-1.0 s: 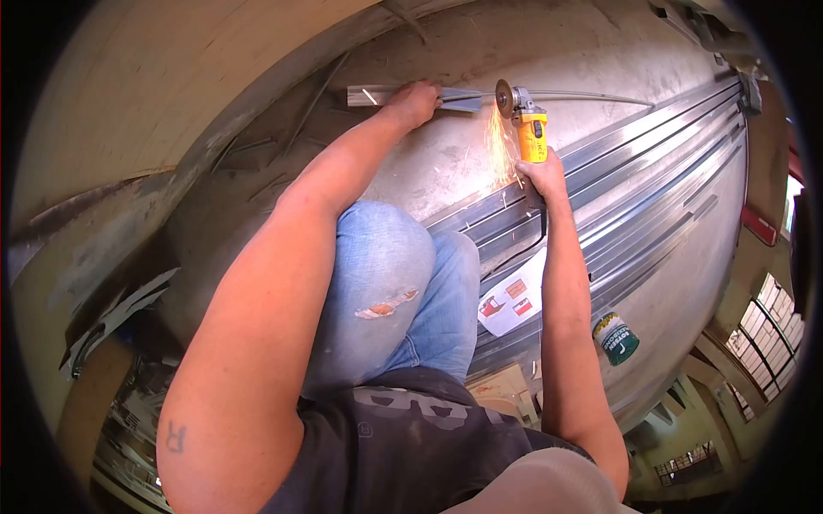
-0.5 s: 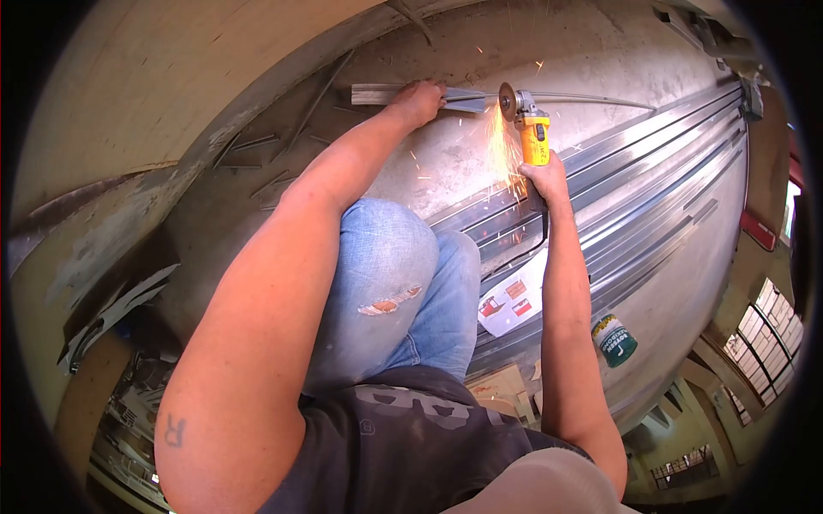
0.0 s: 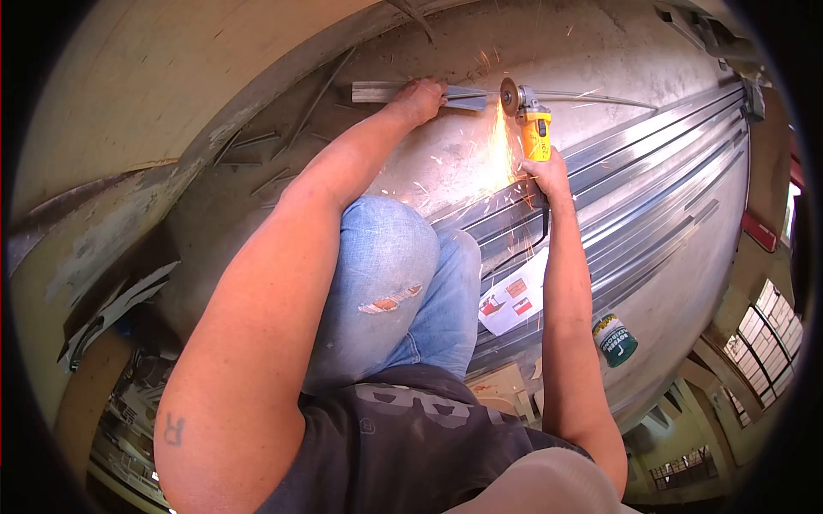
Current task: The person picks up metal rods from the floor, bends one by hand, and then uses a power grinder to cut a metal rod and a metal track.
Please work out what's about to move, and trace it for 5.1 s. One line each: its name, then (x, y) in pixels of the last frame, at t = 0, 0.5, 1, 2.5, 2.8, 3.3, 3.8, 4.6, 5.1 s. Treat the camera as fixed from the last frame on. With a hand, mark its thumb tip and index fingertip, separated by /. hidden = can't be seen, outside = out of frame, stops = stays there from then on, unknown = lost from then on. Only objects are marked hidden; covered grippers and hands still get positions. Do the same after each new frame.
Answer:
yellow angle grinder: (535, 131) (535, 133) (535, 137) (534, 133) (535, 129) (534, 135) (532, 142) (553, 206) (557, 208)
left hand: (444, 99)/(441, 94) (444, 99)/(440, 94) (444, 99)/(440, 93) (445, 98)/(439, 94) (445, 100)/(439, 95) (445, 98)/(440, 93) (445, 99)/(440, 95) (427, 105)/(400, 108) (441, 94)/(406, 92)
right hand: (524, 163)/(537, 154) (524, 166)/(537, 156) (523, 168)/(538, 158) (523, 164)/(535, 153) (523, 160)/(537, 150) (523, 167)/(536, 157) (522, 173)/(536, 163) (533, 229)/(542, 220) (537, 229)/(545, 221)

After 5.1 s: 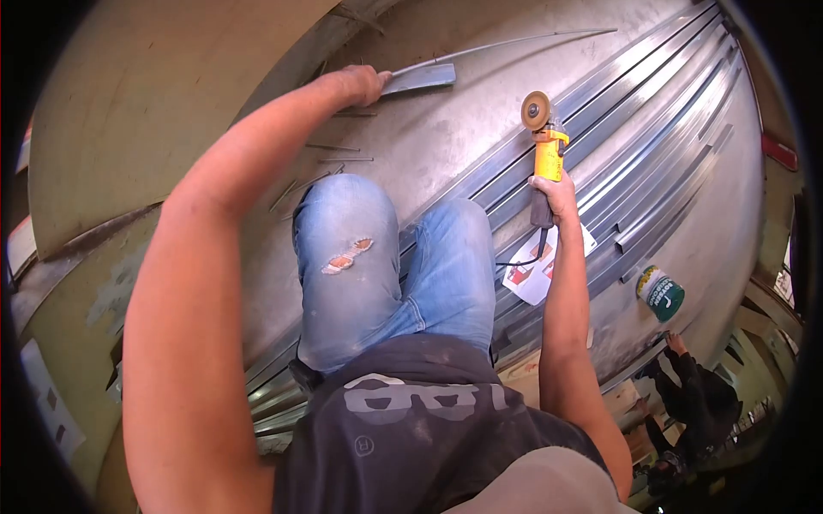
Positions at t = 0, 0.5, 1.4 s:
yellow angle grinder: (548, 154) (553, 156) (516, 91)
long thin metal rod: (489, 45) (467, 49) (461, 62)
left hand: (395, 76)/(368, 85) (329, 102)/(318, 112) (346, 105)/(336, 110)
right hand: (532, 179)/(541, 171) (538, 182)/(546, 172) (510, 123)/(523, 114)

